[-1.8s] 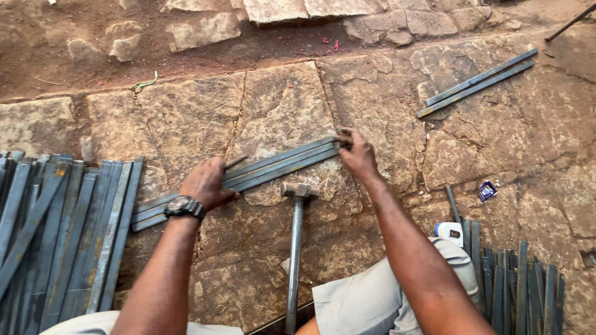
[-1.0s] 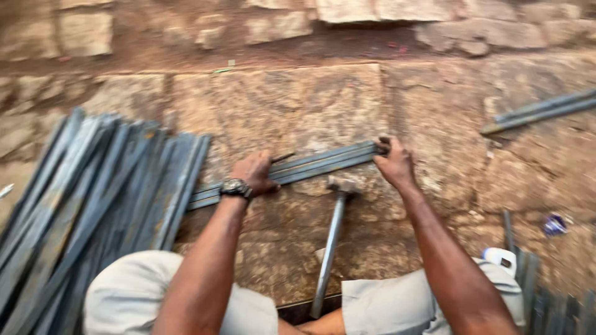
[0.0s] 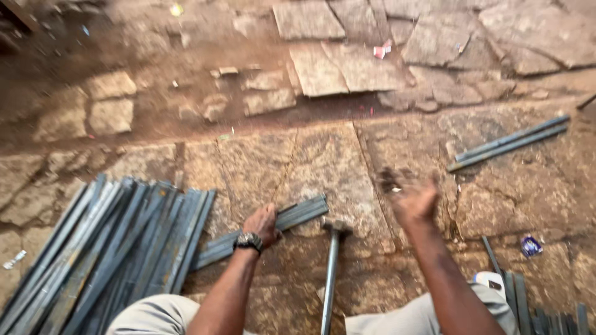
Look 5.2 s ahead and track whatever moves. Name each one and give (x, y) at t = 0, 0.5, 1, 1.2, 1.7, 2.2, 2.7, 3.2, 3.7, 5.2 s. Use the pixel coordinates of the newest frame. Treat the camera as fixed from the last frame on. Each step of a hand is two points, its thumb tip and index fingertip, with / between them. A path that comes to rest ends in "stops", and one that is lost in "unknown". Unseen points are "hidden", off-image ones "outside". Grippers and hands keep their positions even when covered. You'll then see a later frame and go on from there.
bundle of three steel bars: (253, 234) (234, 228) (242, 245) (243, 247) (239, 249) (241, 236) stops
metal-handled hammer: (332, 274) (332, 274) (332, 274) (330, 280) (355, 264) (368, 253) (361, 247) (351, 246) (350, 245) (372, 257)
small dark metal punch: (282, 210) (251, 208) (274, 217) (274, 218) (268, 218) (255, 191) (283, 182) (280, 183) (288, 184) (298, 187)
left hand: (274, 227)/(272, 214) (247, 233)/(241, 213) (268, 235)/(262, 220) (273, 241)/(262, 219) (268, 241)/(257, 221) (262, 206)/(255, 198) (292, 193)/(284, 189) (294, 192)/(289, 191) (297, 197)/(293, 189) (307, 200)/(302, 190)
right hand: (436, 171)/(405, 170) (416, 206)/(410, 203) (348, 267)/(359, 257) (325, 280)/(335, 268) (348, 251)/(341, 252) (365, 244)/(357, 243) (359, 239)/(349, 238) (348, 240)/(338, 239) (347, 239)/(338, 245) (367, 257)/(368, 271)

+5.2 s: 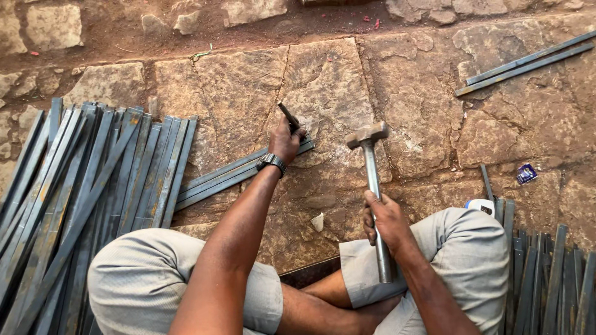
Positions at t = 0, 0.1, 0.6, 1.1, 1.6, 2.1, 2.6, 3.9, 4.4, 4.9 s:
bundle of three steel bars: (233, 174) (233, 174) (233, 174) (233, 174) (233, 174) (233, 174) (233, 174) (233, 174) (233, 174) (251, 187)
metal-handled hammer: (375, 194) (372, 194) (369, 198) (396, 188) (374, 172) (388, 191) (384, 190) (364, 177) (409, 207) (418, 205)
small dark metal punch: (291, 118) (291, 118) (295, 121) (309, 130) (302, 128) (300, 125) (303, 124) (316, 139) (280, 114) (251, 158)
left hand: (300, 133)/(295, 122) (299, 134)/(295, 122) (299, 134)/(295, 122) (305, 128)/(305, 126) (306, 133)/(309, 124) (306, 139)/(304, 126) (307, 138)/(305, 128) (314, 140)/(314, 133) (275, 132)/(270, 127) (229, 201)/(218, 173)
right hand: (367, 192)/(367, 206) (364, 194)/(362, 206) (361, 201)/(360, 213) (376, 210)/(373, 209) (366, 171)/(368, 188) (384, 185)/(378, 198) (375, 189)/(371, 200) (357, 177)/(357, 187) (402, 195)/(402, 211) (416, 193)/(409, 204)

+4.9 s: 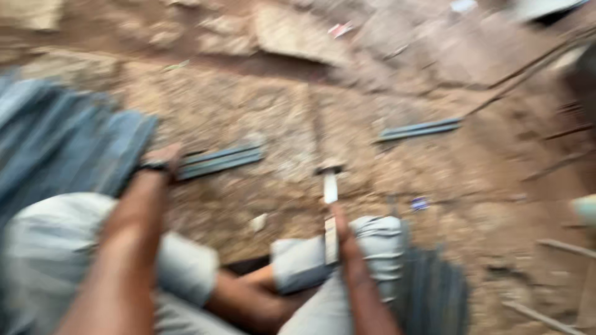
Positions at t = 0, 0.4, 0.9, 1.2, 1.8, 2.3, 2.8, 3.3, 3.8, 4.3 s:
bundle of three steel bars: (184, 167) (189, 161) (232, 149) (235, 144) (244, 137) stops
metal-handled hammer: (331, 210) (325, 207) (317, 202) (321, 200) (312, 195) (306, 189) (305, 189) (304, 190) (304, 192) (295, 181)
small dark metal punch: (189, 154) (194, 150) (244, 139) (214, 140) (226, 129) (227, 104) (230, 107) (230, 108) (233, 109) (248, 123)
left hand: (159, 191)/(153, 163) (187, 180)/(180, 151) (241, 157)/(233, 141) (211, 164)/(203, 146) (223, 150)/(215, 135) (237, 116)/(235, 111) (240, 120)/(236, 116) (240, 121)/(235, 113) (240, 124)/(239, 114) (245, 122)/(247, 120)
right hand: (330, 200)/(324, 209) (319, 194)/(320, 206) (310, 194)/(311, 205) (314, 191)/(313, 202) (304, 188)/(306, 199) (298, 185)/(301, 197) (297, 185)/(299, 195) (295, 187)/(293, 197) (294, 188)/(296, 198) (288, 184)/(290, 198)

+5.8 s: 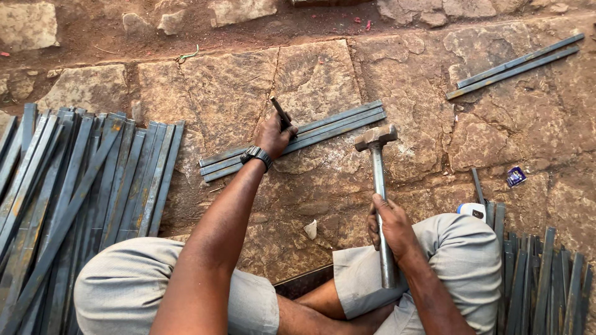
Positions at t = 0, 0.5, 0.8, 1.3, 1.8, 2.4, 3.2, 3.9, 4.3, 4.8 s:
metal-handled hammer: (381, 201) (381, 202) (379, 202) (374, 197) (431, 204) (367, 203) (364, 204) (450, 216) (359, 181) (390, 200)
small dark metal punch: (282, 114) (283, 114) (285, 115) (286, 117) (303, 130) (286, 120) (290, 121) (304, 132) (297, 134) (239, 141)
left hand: (293, 130)/(288, 120) (292, 131)/(290, 119) (291, 131)/(291, 120) (292, 132)/(291, 120) (301, 132)/(302, 128) (296, 130)/(290, 121) (297, 137)/(294, 127) (301, 136)/(301, 133) (296, 137)/(298, 133) (240, 171)/(229, 149)
right hand: (376, 198)/(370, 212) (376, 198)/(370, 213) (373, 201)/(368, 215) (367, 212)/(366, 224) (380, 230)/(375, 233) (358, 204)/(359, 221) (358, 201)/(357, 218) (396, 232)/(384, 222) (355, 179)/(355, 201) (385, 190)/(381, 204)

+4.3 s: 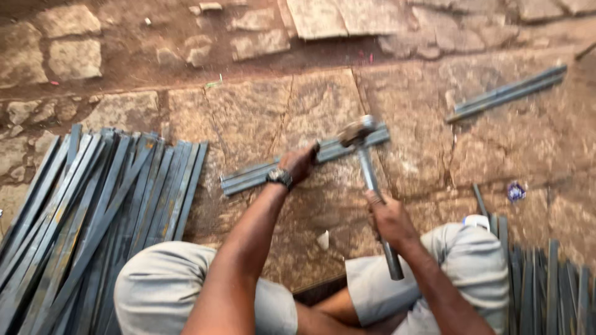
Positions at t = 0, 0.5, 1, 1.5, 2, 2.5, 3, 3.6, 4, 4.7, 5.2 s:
bundle of three steel bars: (307, 158) (308, 158) (331, 149) (353, 136) (359, 135) (370, 126) stops
metal-handled hammer: (374, 194) (404, 213) (393, 215) (389, 213) (386, 212) (385, 211) (383, 211) (381, 209) (382, 212) (379, 171) (347, 176)
small dark metal punch: (314, 152) (260, 158) (282, 151) (281, 139) (278, 142) (276, 123) (274, 123) (276, 123) (277, 125) (292, 136) (291, 130)
left hand: (313, 155)/(315, 151) (260, 185)/(251, 165) (285, 170)/(276, 157) (284, 163)/(277, 144) (281, 163)/(273, 149) (283, 143)/(282, 133) (285, 134)/(282, 131) (283, 136)/(283, 128) (284, 139)/(284, 128) (289, 135)/(291, 135) (292, 142)/(296, 131)
right hand: (371, 191)/(370, 213) (399, 203)/(395, 217) (389, 206)/(385, 219) (385, 207)/(381, 219) (382, 207)/(379, 220) (380, 206)/(377, 219) (378, 206)/(375, 220) (377, 206)/(374, 219) (377, 208)/(375, 221) (370, 200)/(367, 208) (342, 183)/(349, 201)

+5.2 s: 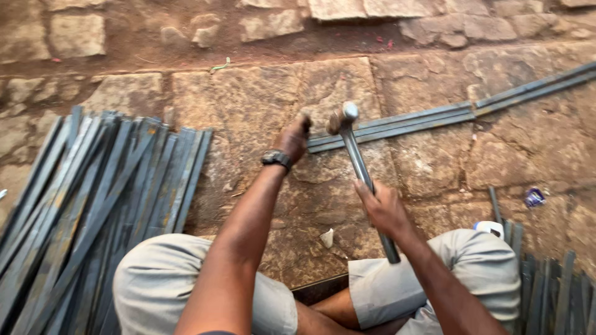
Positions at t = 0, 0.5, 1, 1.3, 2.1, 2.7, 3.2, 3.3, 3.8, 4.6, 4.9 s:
metal-handled hammer: (365, 181) (386, 213) (382, 213) (382, 214) (381, 214) (352, 180) (393, 218) (391, 211) (390, 212) (388, 214) (386, 203)
small dark metal punch: (305, 127) (291, 122) (294, 121) (292, 122) (304, 131) (310, 136) (289, 120) (295, 124) (296, 125) (298, 125) (311, 134)
left hand: (306, 139)/(311, 127) (301, 136)/(299, 127) (301, 139)/(301, 129) (300, 139)/(300, 130) (302, 139)/(305, 133) (301, 135)/(309, 137) (295, 136)/(297, 122) (301, 140)/(301, 129) (303, 143)/(304, 131) (304, 142)/(304, 132) (308, 137)/(309, 130)
right hand: (360, 188)/(366, 206) (380, 211)/(380, 230) (377, 212)/(376, 229) (377, 213)/(376, 230) (375, 216)/(373, 230) (346, 190)/(351, 204) (388, 217)/(385, 233) (386, 212)/(383, 229) (385, 211)/(384, 228) (382, 214)/(382, 230) (380, 217)/(380, 231)

